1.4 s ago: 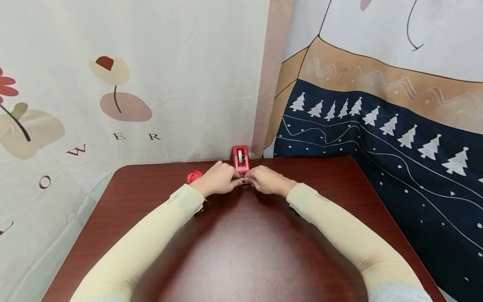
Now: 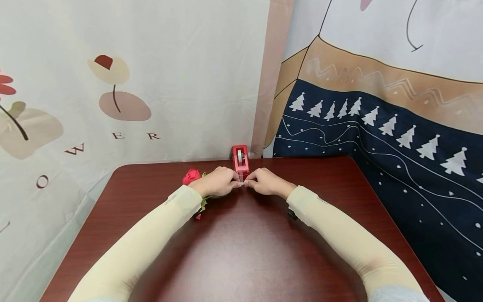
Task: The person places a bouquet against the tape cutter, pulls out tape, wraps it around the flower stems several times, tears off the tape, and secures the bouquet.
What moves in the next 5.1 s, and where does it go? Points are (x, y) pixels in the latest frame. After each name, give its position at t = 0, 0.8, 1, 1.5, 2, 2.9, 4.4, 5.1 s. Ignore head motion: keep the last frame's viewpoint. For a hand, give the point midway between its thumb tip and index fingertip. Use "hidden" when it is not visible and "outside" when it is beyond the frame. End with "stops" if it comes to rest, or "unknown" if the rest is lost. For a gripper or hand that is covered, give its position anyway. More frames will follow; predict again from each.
bouquet of red and pink roses: (196, 178) (203, 206) (203, 207) (205, 207) (206, 205) (197, 168) (233, 146) (234, 145)

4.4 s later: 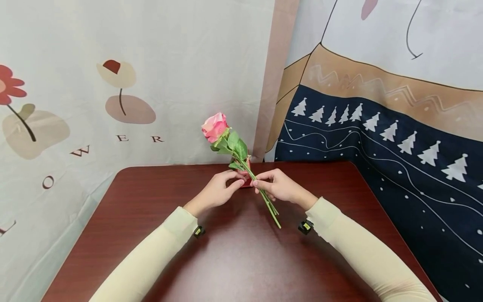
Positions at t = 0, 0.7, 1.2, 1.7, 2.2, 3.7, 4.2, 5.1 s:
bouquet of red and pink roses: (235, 149) (237, 148) (233, 150) (237, 154) (236, 154) (250, 149) (289, 154) (307, 170)
left hand: (239, 181) (237, 182) (238, 183) (240, 184) (239, 184) (235, 183) (227, 192) (228, 194)
right hand: (247, 188) (248, 184) (247, 187) (248, 189) (247, 190) (253, 188) (289, 190) (307, 200)

